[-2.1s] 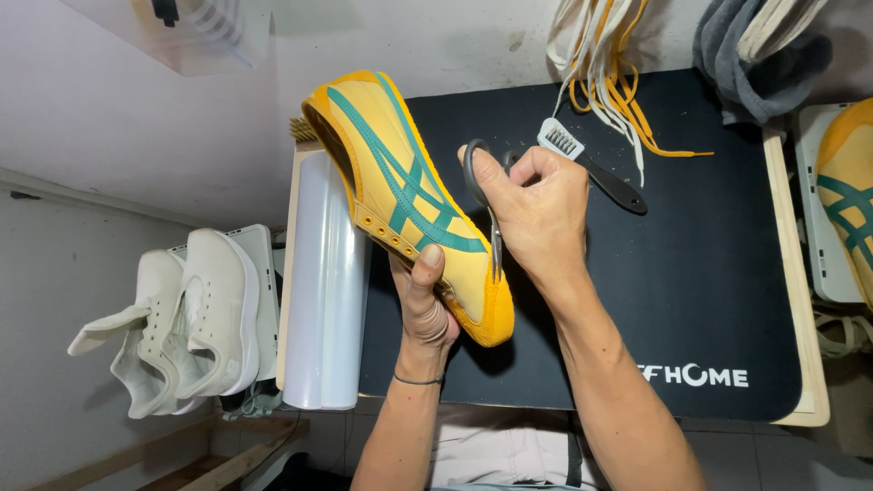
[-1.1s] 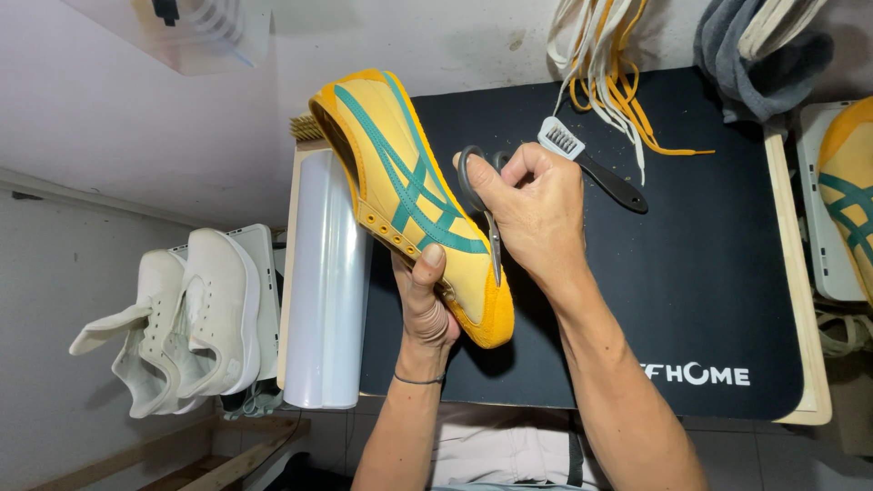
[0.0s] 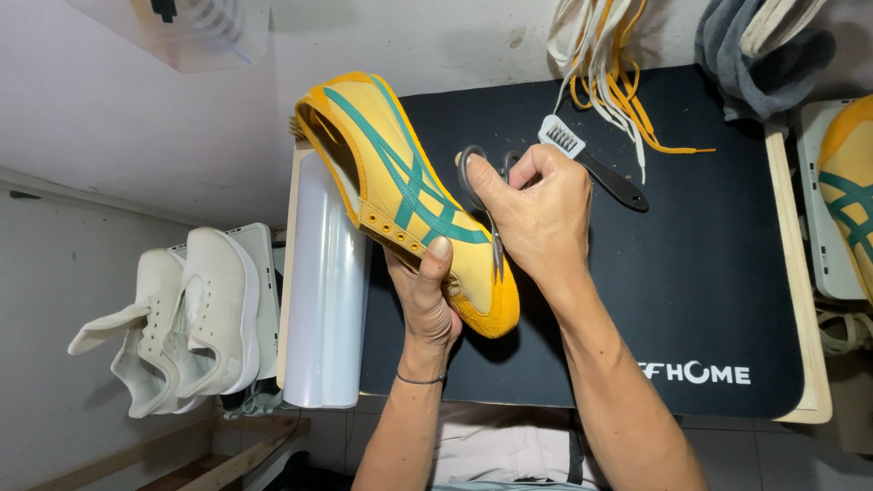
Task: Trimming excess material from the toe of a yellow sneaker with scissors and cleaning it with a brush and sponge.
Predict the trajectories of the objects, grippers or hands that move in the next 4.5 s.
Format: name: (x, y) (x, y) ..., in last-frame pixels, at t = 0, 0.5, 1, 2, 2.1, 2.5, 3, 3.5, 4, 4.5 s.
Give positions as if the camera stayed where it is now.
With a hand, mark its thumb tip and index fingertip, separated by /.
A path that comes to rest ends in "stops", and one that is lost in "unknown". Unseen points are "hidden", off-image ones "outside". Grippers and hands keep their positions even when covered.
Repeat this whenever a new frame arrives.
yellow sneaker with green stripes: (412, 202) (414, 202) (418, 208) (446, 214) (450, 214) (455, 212) (458, 213) (460, 215) (464, 220) (469, 223)
scissors with gray-black handles: (491, 215) (491, 216) (562, 200) (541, 224) (545, 224) (553, 218) (559, 215) (571, 220) stops
left hand: (450, 231)/(405, 189) (454, 230)/(410, 188) (435, 236)/(422, 201) (441, 228)/(462, 206) (446, 230)/(466, 208) (451, 230)/(471, 208) (458, 230)/(474, 209) (463, 229)/(476, 211) (461, 239)/(477, 218) (464, 236)/(482, 218)
right hand: (471, 156)/(509, 194) (463, 158)/(510, 196) (590, 132)/(533, 143) (625, 195)/(560, 164) (628, 199)/(563, 165) (635, 198)/(570, 162) (631, 185)/(574, 166) (652, 179)/(579, 163) (648, 186)/(581, 157) (648, 181)/(587, 154)

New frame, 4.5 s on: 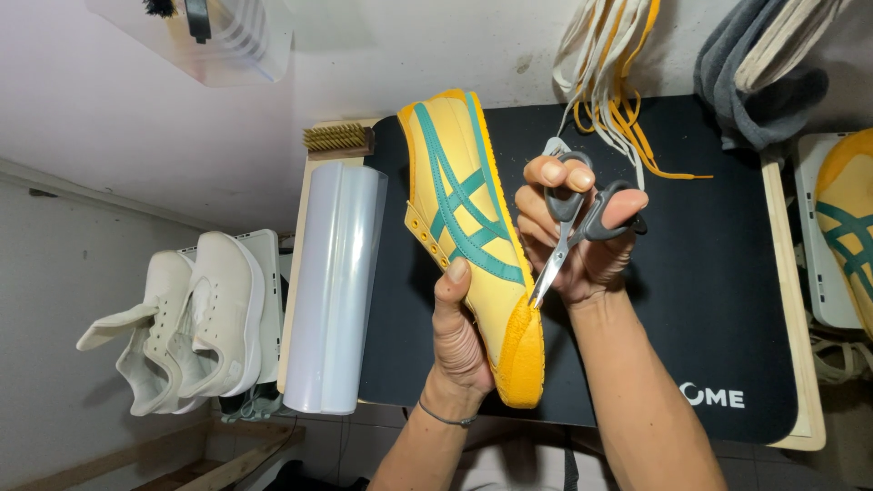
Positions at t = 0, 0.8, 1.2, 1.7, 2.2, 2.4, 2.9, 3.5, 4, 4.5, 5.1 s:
yellow sneaker with green stripes: (472, 241) (484, 256) (489, 260) (488, 261) (477, 250) (474, 243) (473, 235) (466, 225) stops
scissors with gray-black handles: (567, 237) (579, 250) (584, 257) (577, 263) (562, 253) (555, 247) (554, 238) (561, 232) (550, 224) (550, 229) (544, 232)
left hand: (466, 254)/(485, 236) (473, 273)/(515, 253) (477, 278)/(520, 254) (474, 278)/(513, 246) (472, 261)/(493, 248) (468, 248)/(490, 235) (470, 241)/(490, 223) (468, 228)/(481, 213) (464, 228)/(481, 216) stops
right hand: (642, 210)/(585, 181) (645, 218)/(599, 201) (652, 230)/(609, 210) (643, 237)/(597, 217) (637, 234)/(577, 207) (623, 221)/(566, 200) (622, 214)/(567, 194) (639, 203)/(568, 181) (618, 199)/(563, 174) (616, 205)/(562, 180) (611, 210)/(558, 184)

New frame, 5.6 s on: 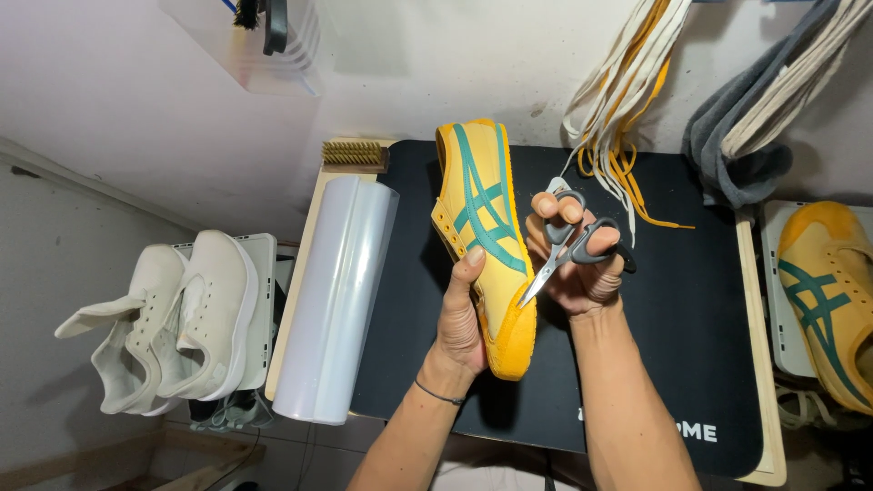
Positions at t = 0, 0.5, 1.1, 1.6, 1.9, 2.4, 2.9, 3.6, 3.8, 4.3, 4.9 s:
yellow sneaker with green stripes: (484, 243) (486, 244) (485, 245) (487, 247) (485, 247) (489, 248) (488, 249) (467, 249) (454, 244) (444, 240) (444, 238)
scissors with gray-black handles: (558, 254) (563, 252) (564, 260) (564, 260) (563, 261) (568, 261) (560, 265) (615, 243) (612, 262) (605, 293) (620, 283)
left hand: (487, 242)/(501, 240) (489, 243)/(501, 240) (488, 245)/(502, 241) (489, 245)/(501, 244) (491, 246)/(500, 242) (495, 245)/(497, 238) (498, 246)/(495, 231) (482, 247)/(471, 230) (472, 256)/(465, 227) (456, 258)/(454, 222) (476, 260)/(460, 223)
right hand: (614, 238)/(572, 217) (617, 238)/(575, 220) (628, 249)/(580, 221) (619, 247)/(579, 225) (623, 237)/(581, 220) (636, 250)/(576, 219) (625, 248)/(570, 224) (684, 217)/(624, 208) (603, 237)/(617, 239) (590, 305)/(601, 280) (519, 342)/(521, 278)

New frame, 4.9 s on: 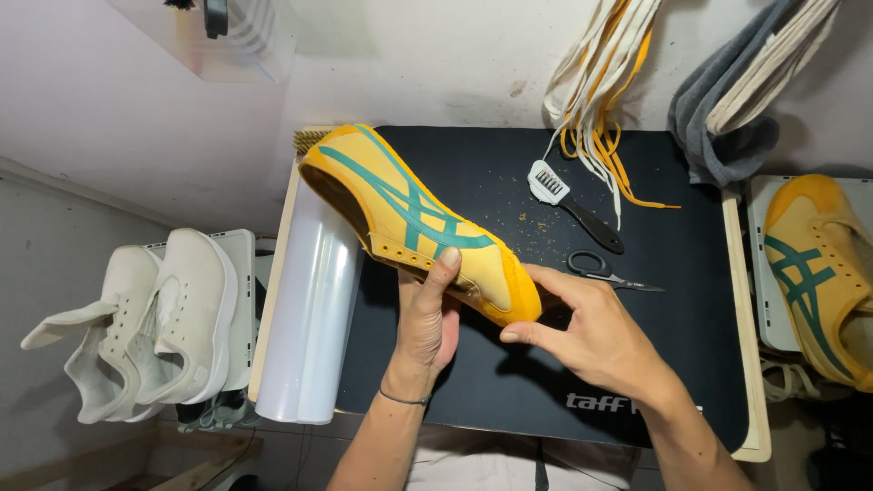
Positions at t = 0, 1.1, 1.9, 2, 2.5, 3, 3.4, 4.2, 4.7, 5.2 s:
yellow sneaker with green stripes: (420, 229) (485, 321) (495, 335) (497, 334) (502, 334) (498, 339) (500, 341) (507, 346) (516, 349) (501, 349)
left hand: (454, 252)/(438, 213) (380, 286)/(455, 274) (483, 309)/(511, 264) (483, 311)/(509, 265) (485, 316)/(508, 271) (481, 319)/(506, 271) (482, 323)/(505, 275) (496, 333)/(509, 278) (507, 336)/(515, 281) (484, 331)/(514, 285)
right hand: (501, 335)/(503, 268) (611, 205)/(569, 234) (531, 274)/(526, 207) (524, 278)/(528, 210) (537, 240)/(529, 214) (547, 240)/(532, 219) (556, 225)/(533, 220) (533, 238)/(539, 237) (524, 250)/(553, 248) (552, 216)/(545, 245)

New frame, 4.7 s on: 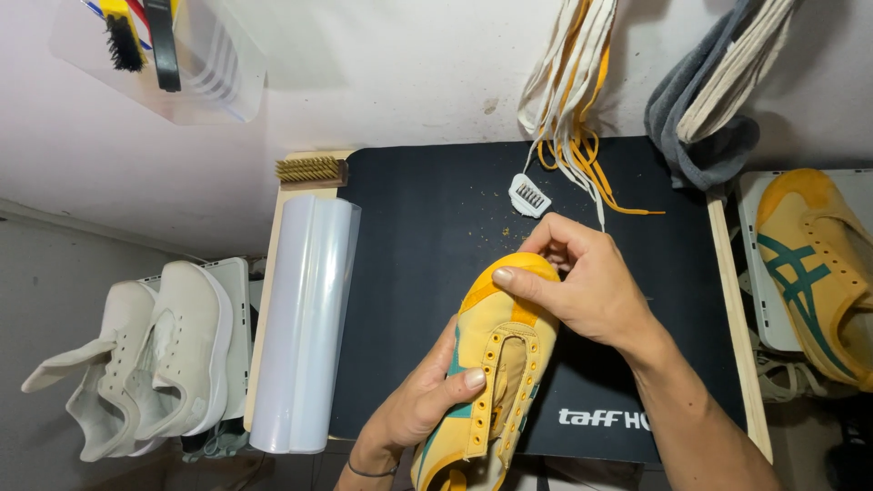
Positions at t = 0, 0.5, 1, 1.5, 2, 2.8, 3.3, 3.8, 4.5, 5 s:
yellow sneaker with green stripes: (494, 376) (480, 377) (470, 372) (467, 373) (466, 369) (443, 367) (442, 370) (432, 375) stops
left hand: (481, 367)/(494, 304) (459, 362)/(493, 308) (442, 345)/(489, 326) (436, 345)/(495, 347) (433, 335)/(489, 334) (411, 326)/(499, 321) (413, 323)/(507, 330) (408, 325)/(495, 347) (413, 326)/(499, 354) (414, 327)/(501, 342)
right hand: (497, 275)/(527, 272) (524, 239)/(519, 267) (519, 269)/(502, 241) (535, 255)/(504, 236) (525, 260)/(501, 231) (523, 271)/(492, 237) (504, 293)/(486, 238) (515, 279)/(483, 251) (515, 277)/(490, 250) (504, 315)/(490, 250)

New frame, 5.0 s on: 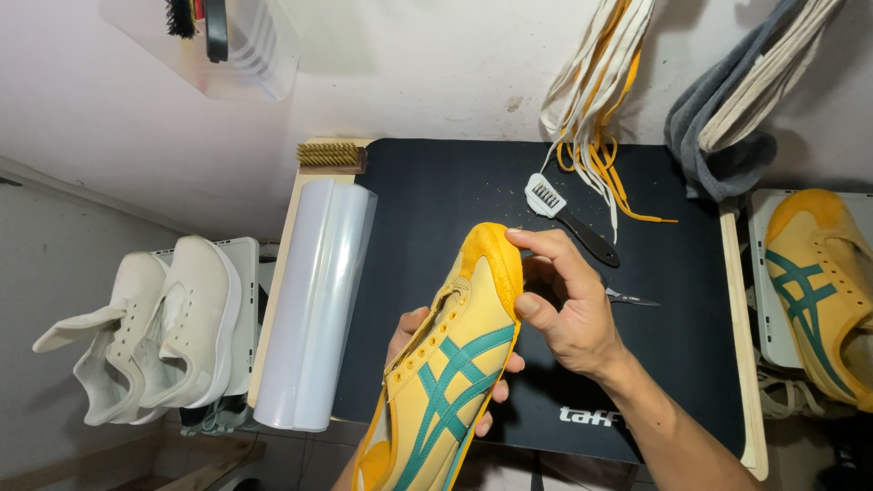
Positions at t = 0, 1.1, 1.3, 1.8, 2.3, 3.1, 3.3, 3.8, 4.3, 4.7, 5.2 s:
yellow sneaker with green stripes: (446, 361) (454, 357) (445, 361) (440, 355) (446, 351) (444, 348) (444, 349) (452, 350) (456, 351) stops
scissors with gray-black handles: (615, 295) (567, 321) (565, 320) (562, 323) (534, 336) (524, 334) (526, 337) (551, 361) (567, 365) stops
left hand: (427, 310)/(512, 330) (432, 312)/(478, 298) (431, 311)/(473, 269) (428, 299)/(470, 262) (447, 297)/(483, 248) (459, 306)/(478, 245) (465, 313)/(484, 240) (481, 319)/(488, 265) (487, 320)/(487, 264) (492, 322)/(488, 268) (495, 324)/(491, 265)
right hand: (521, 299)/(509, 238) (577, 347)/(595, 350) (573, 349)/(590, 326) (572, 348)/(586, 328) (534, 372)/(567, 348) (528, 366)/(561, 350) (526, 375)/(561, 365) (564, 397)/(572, 391) (578, 406)/(596, 391) stops

